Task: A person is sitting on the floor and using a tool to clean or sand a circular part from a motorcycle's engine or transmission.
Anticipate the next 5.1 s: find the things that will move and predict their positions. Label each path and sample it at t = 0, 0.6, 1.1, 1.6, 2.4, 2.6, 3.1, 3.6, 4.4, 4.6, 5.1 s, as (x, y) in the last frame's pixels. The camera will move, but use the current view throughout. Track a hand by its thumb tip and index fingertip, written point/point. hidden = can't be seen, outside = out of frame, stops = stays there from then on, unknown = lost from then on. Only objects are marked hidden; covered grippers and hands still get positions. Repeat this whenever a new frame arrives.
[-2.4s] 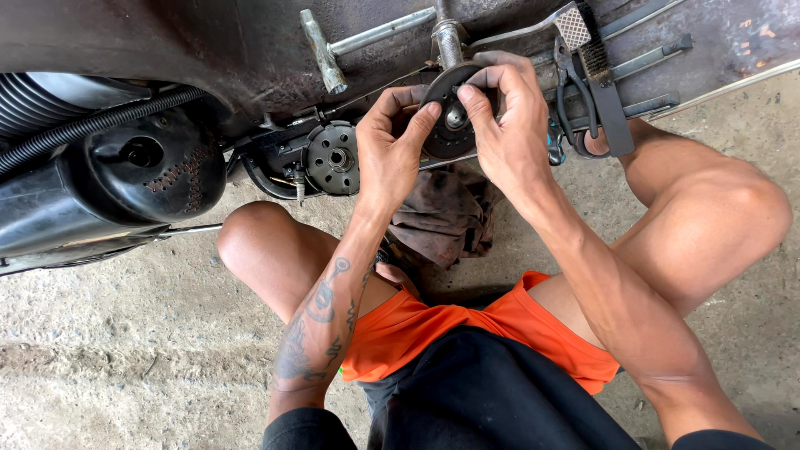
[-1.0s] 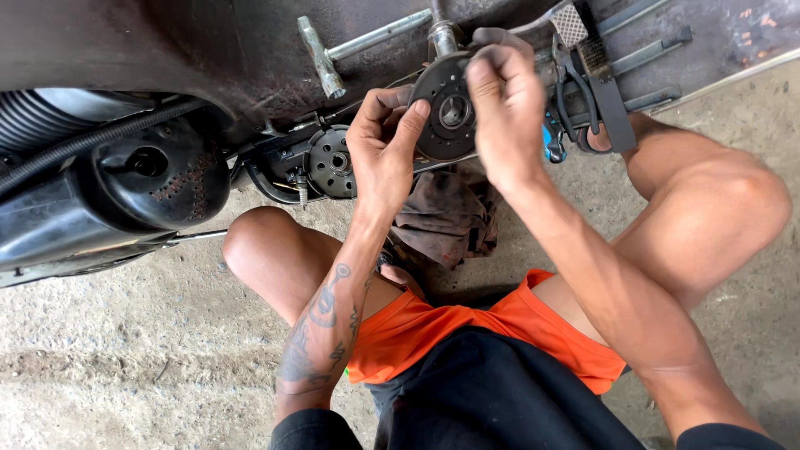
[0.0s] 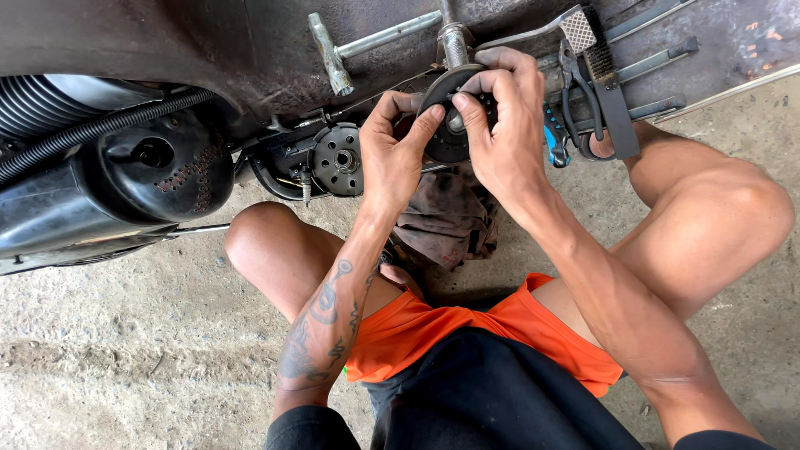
round dark metal pulley disc: (454, 115) (456, 111) (459, 98) (451, 109) (458, 108) (455, 107) (457, 107) (459, 111) (470, 99) (464, 104) (461, 110)
left hand: (439, 110)/(428, 115) (442, 111)/(433, 117) (443, 106)/(438, 105) (429, 109)/(422, 114) (431, 104)/(432, 106) (432, 105)/(435, 103) (443, 113)/(441, 110) (439, 112)/(439, 113) (432, 101)/(435, 93) (430, 102)/(438, 100) (436, 107)/(431, 111)
right hand: (461, 94)/(468, 92) (465, 95)/(467, 95) (463, 83)/(466, 88) (479, 76)/(474, 65) (473, 82)/(474, 84) (464, 89)/(468, 89) (462, 90)/(472, 91) (467, 96)/(473, 91) (488, 81)/(484, 83) (481, 86)/(479, 90) (473, 87)/(475, 86)

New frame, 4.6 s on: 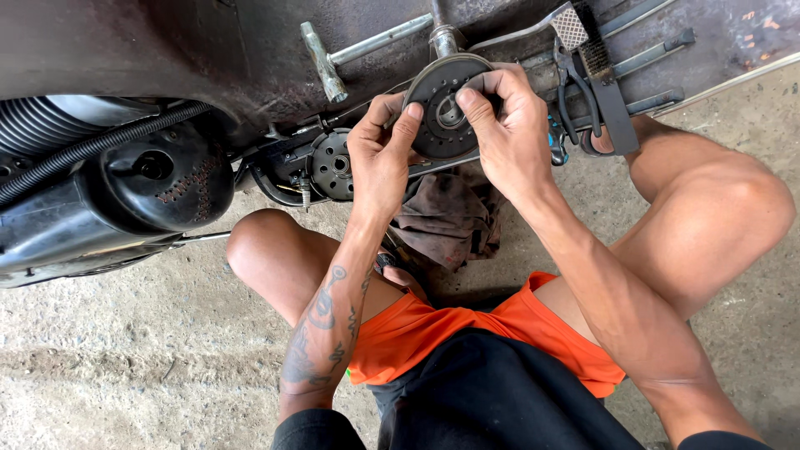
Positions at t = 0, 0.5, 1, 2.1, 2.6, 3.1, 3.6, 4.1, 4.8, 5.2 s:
left hand: (414, 108)/(422, 105) (420, 113)/(415, 117) (427, 119)/(419, 128) (414, 107)/(418, 92) (419, 115)/(422, 118) (420, 115)/(419, 124) (422, 120)/(423, 125) (427, 113)/(426, 125) (423, 111)/(427, 101) (427, 115)/(429, 119)
right hand: (464, 90)/(464, 93) (454, 92)/(457, 90) (451, 96)/(450, 93) (498, 70)/(496, 72) (471, 87)/(472, 86) (444, 100)/(453, 99) (440, 99)/(454, 100) (445, 91)/(458, 90) (481, 77)/(480, 78) (470, 81)/(468, 86)

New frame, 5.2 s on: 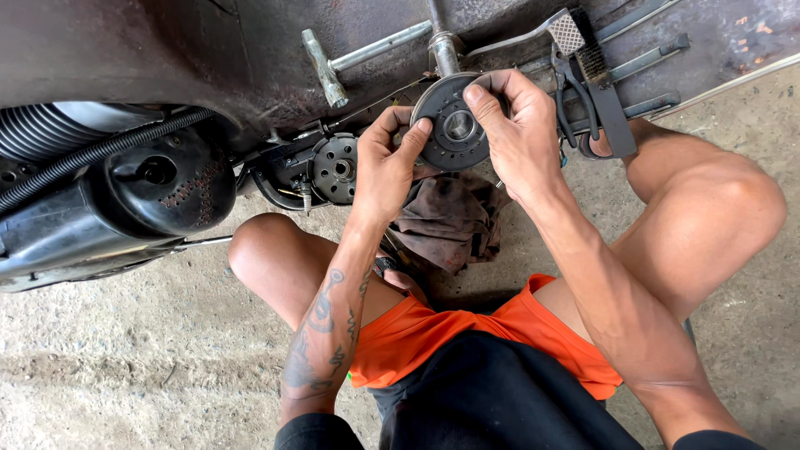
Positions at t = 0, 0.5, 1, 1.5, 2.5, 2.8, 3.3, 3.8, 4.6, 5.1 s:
round dark metal pulley disc: (456, 124) (441, 126) (442, 118) (445, 111) (446, 117) (440, 120) (444, 114) (441, 110) (448, 122) (442, 121)
right hand: (469, 88)/(467, 93) (448, 109)/(456, 108) (443, 106)/(456, 105) (480, 81)/(477, 77) (447, 103)/(455, 101) (442, 111)/(454, 106) (448, 108)/(457, 100) (466, 92)/(460, 89) (464, 93)/(462, 98) (445, 105)/(450, 102)

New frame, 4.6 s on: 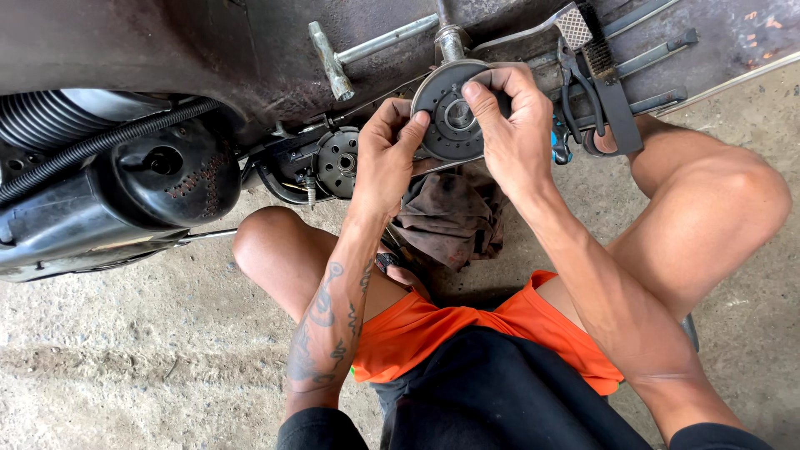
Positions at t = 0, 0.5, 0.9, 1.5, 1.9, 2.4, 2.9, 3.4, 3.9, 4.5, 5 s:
left hand: (424, 114)/(427, 121) (423, 112)/(432, 101) (432, 119)/(438, 109) (431, 115)/(438, 113) (418, 109)/(425, 99) (427, 111)/(428, 110) (443, 117)/(440, 119) (446, 118)/(445, 117) (418, 108)/(418, 110) (438, 113)/(428, 124) (442, 117)/(427, 135)
right hand: (471, 83)/(469, 88) (451, 96)/(456, 92) (445, 99)/(459, 102) (457, 95)/(464, 98) (479, 81)/(481, 79) (468, 85)/(474, 86) (452, 93)/(464, 94) (464, 95)/(473, 94) (486, 79)/(488, 68) (469, 92)/(473, 92) (455, 94)/(469, 93)

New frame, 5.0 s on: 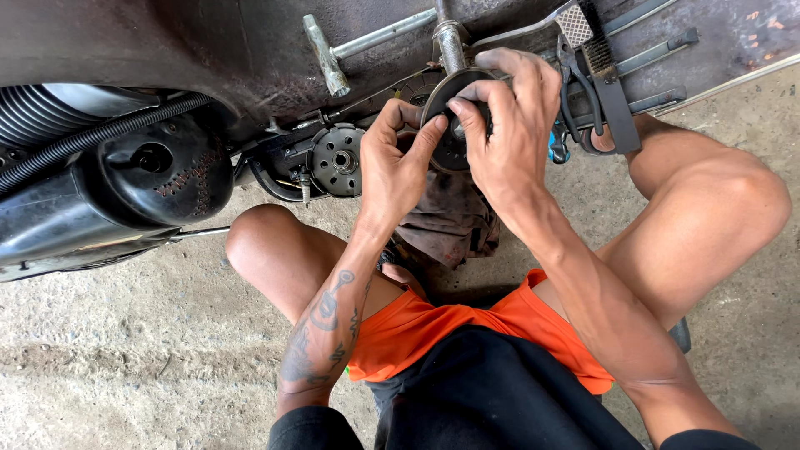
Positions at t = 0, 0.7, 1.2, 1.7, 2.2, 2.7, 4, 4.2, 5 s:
round dark metal pulley disc: (454, 120) (456, 119) (462, 106) (462, 121) (455, 123) (451, 119) (462, 124) (461, 120) (455, 123)
left hand: (439, 118)/(424, 137) (440, 119)/(426, 139) (429, 106)/(417, 124) (433, 116)/(439, 113) (436, 113)/(423, 136) (439, 118)/(439, 118) (427, 110)/(440, 115) (427, 106)/(435, 121) (433, 115)/(438, 112)
right hand: (453, 95)/(467, 94) (456, 90)/(466, 94) (490, 70)/(489, 70) (474, 83)/(474, 86) (455, 94)/(466, 94) (454, 98)/(461, 98) (479, 80)/(478, 86) (480, 79)/(479, 84) (462, 96)/(474, 102)

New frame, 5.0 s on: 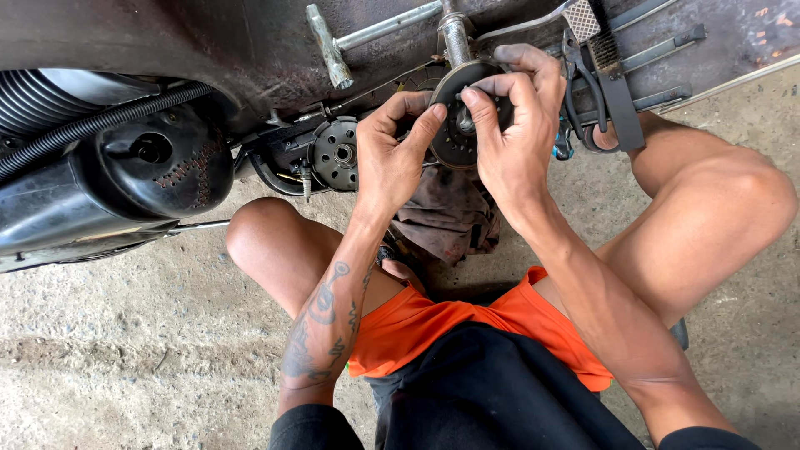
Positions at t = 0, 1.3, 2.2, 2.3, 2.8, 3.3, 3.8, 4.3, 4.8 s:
round dark metal pulley disc: (462, 116) (459, 103) (456, 91) (461, 97) (482, 114) (484, 115) (454, 111) stops
left hand: (440, 108)/(445, 105) (445, 109)/(448, 104) (410, 90)/(416, 85) (417, 92)/(423, 90) (446, 114)/(453, 109) (451, 119)/(444, 118) (430, 104)/(433, 99) (446, 110)/(446, 102) (445, 112)/(446, 107)
right hand: (470, 89)/(483, 96) (468, 96)/(472, 90) (501, 70)/(507, 61) (504, 67)/(508, 59) (510, 64)/(511, 63) (510, 64)/(511, 61) (462, 96)/(468, 91) (469, 99)/(474, 96) (469, 91)/(472, 90)

